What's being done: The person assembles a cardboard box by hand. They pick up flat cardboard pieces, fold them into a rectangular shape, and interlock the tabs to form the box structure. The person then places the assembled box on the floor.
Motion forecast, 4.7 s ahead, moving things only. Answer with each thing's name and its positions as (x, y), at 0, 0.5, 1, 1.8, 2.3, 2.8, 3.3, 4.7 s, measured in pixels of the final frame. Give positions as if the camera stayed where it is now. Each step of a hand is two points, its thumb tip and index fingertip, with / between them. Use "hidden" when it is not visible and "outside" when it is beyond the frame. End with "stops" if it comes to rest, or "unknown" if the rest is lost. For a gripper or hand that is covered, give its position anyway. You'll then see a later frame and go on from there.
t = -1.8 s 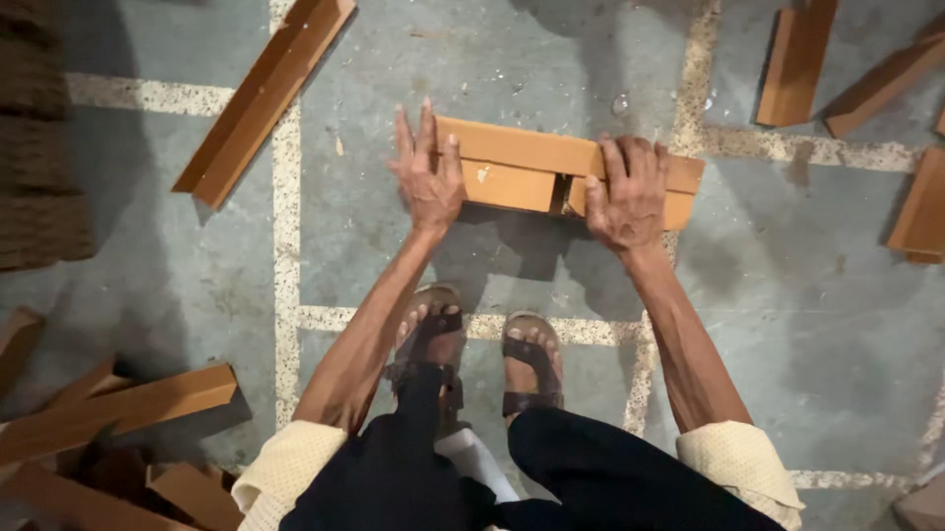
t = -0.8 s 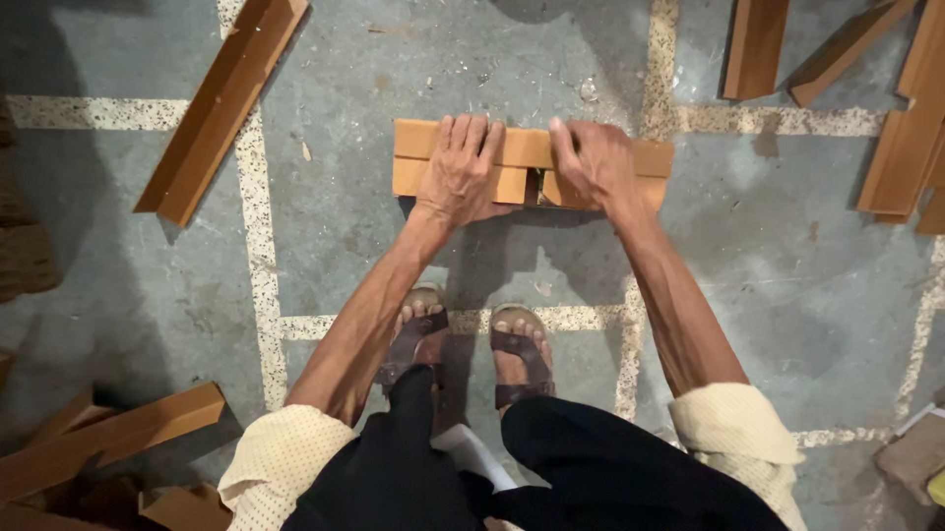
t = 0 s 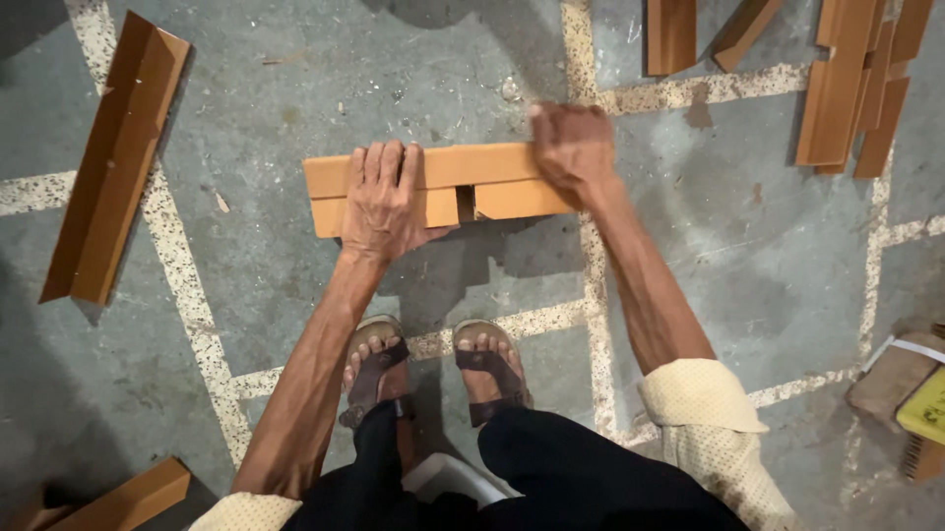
left hand: (457, 222)/(410, 148) (452, 225)/(410, 148) (459, 228)/(423, 151) (446, 213)/(409, 143) (455, 216)/(406, 149) (447, 224)/(403, 147) (443, 222)/(406, 143) (413, 246)/(365, 177)
right hand: (540, 106)/(537, 115) (551, 96)/(550, 72) (424, 133)/(423, 83) (436, 122)/(436, 70) (567, 99)/(581, 60) (487, 118)/(488, 72) (414, 125)/(413, 68) (585, 93)/(566, 119)

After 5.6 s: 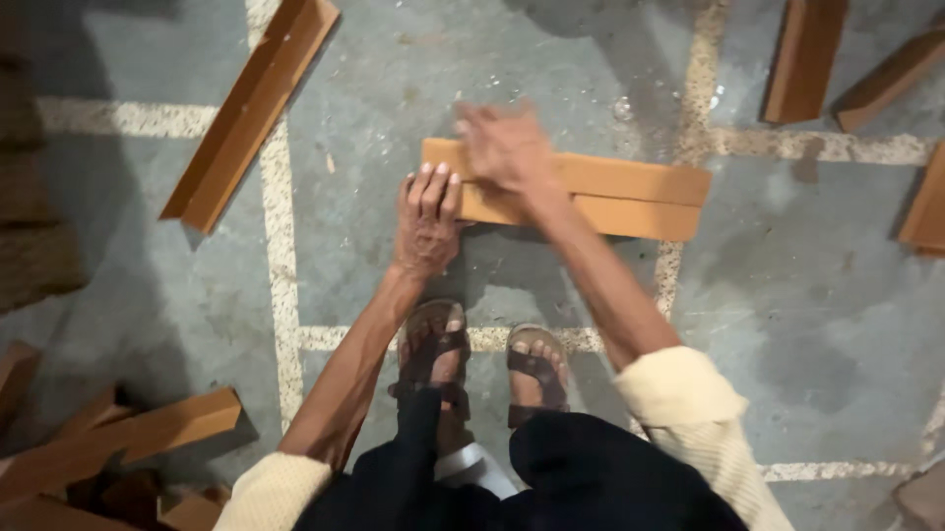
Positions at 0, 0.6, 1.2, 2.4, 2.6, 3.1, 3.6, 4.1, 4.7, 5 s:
left hand: (467, 214)/(453, 179) (473, 212)/(453, 177) (462, 206)/(450, 175) (460, 141)/(435, 161) (457, 101)/(435, 131) (402, 106)/(407, 126) (397, 123)/(402, 132) stops
right hand: (463, 128)/(461, 103) (588, 109)/(594, 72) (539, 128)/(542, 103) (711, 123)/(691, 122) (710, 120)/(684, 122) (711, 122)/(690, 126) (731, 124)/(689, 139) (758, 124)/(695, 134) stops

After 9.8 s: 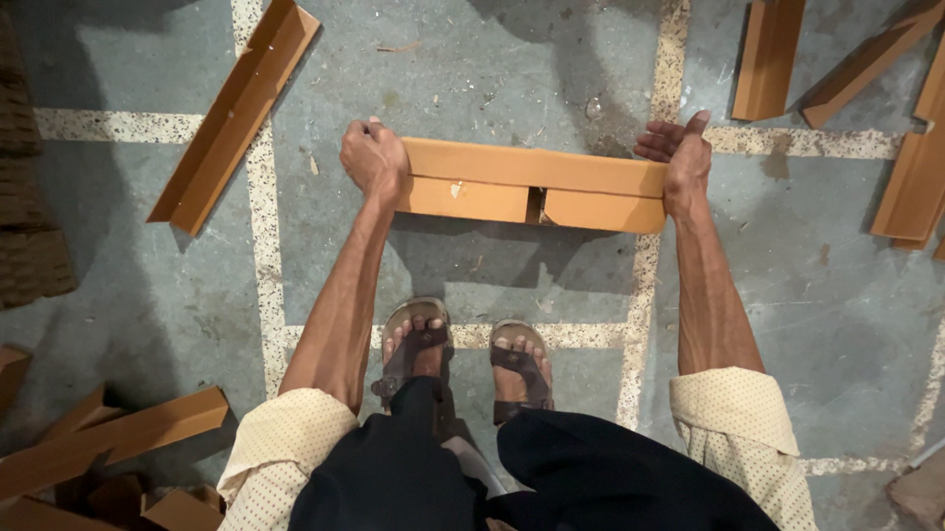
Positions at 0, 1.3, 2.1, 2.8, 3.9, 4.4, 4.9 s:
left hand: (374, 119)/(375, 131) (371, 112)/(375, 125) (371, 115)/(371, 124) (606, 130)/(594, 89) (472, 230)/(445, 177) (452, 196)/(447, 174) (452, 189)/(450, 178)
right hand: (712, 114)/(651, 128) (528, 127)/(559, 81) (624, 119)/(638, 101) (615, 121)/(612, 138) (619, 115)/(618, 136) stops

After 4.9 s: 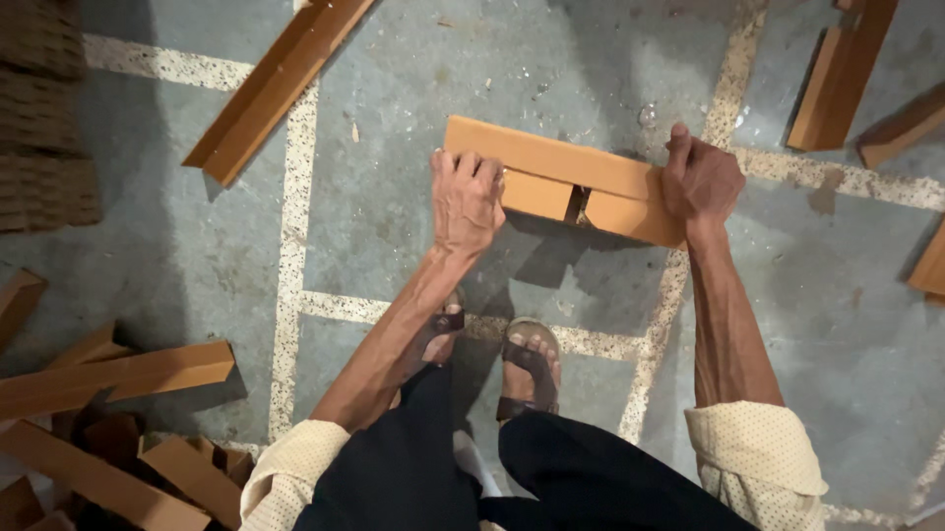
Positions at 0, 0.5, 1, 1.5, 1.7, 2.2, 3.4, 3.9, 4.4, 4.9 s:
left hand: (498, 182)/(499, 171) (499, 187)/(496, 172) (497, 204)/(504, 201) (529, 243)/(516, 186) (595, 327)/(624, 321) (524, 207)/(552, 150) (508, 82)/(500, 79) (463, 64)/(453, 95) (451, 59)/(449, 94) (430, 60)/(442, 103)
right hand: (680, 124)/(668, 149) (677, 127)/(668, 148) (678, 124)/(673, 146) (677, 122)/(669, 144) (676, 122)/(667, 147) (676, 119)/(667, 144) (604, 131)/(603, 137) (721, 151)/(692, 155) (726, 158)/(691, 153) (734, 160)/(697, 161)

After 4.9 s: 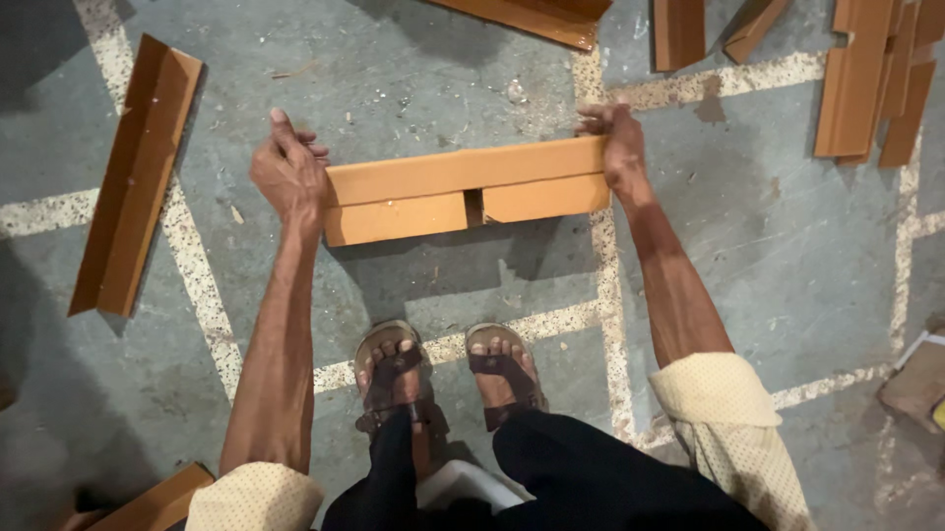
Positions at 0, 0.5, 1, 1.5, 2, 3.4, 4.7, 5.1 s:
bundle of nested brown cardboard angle pieces: (468, 190) (464, 161) (448, 177) (455, 181) (450, 174) (453, 173) (460, 170) (461, 170)
left hand: (276, 111)/(314, 144) (239, 127)/(299, 152) (413, 133)/(395, 110) (403, 126)/(397, 109) (402, 126)/(391, 105) (272, 156)/(275, 157) (276, 178)/(301, 176) (308, 178)/(330, 194)
right hand: (620, 98)/(590, 110) (675, 123)/(612, 124) (517, 130)/(530, 92) (481, 130)/(492, 92) (485, 119)/(492, 79) (463, 137)/(478, 96) stops

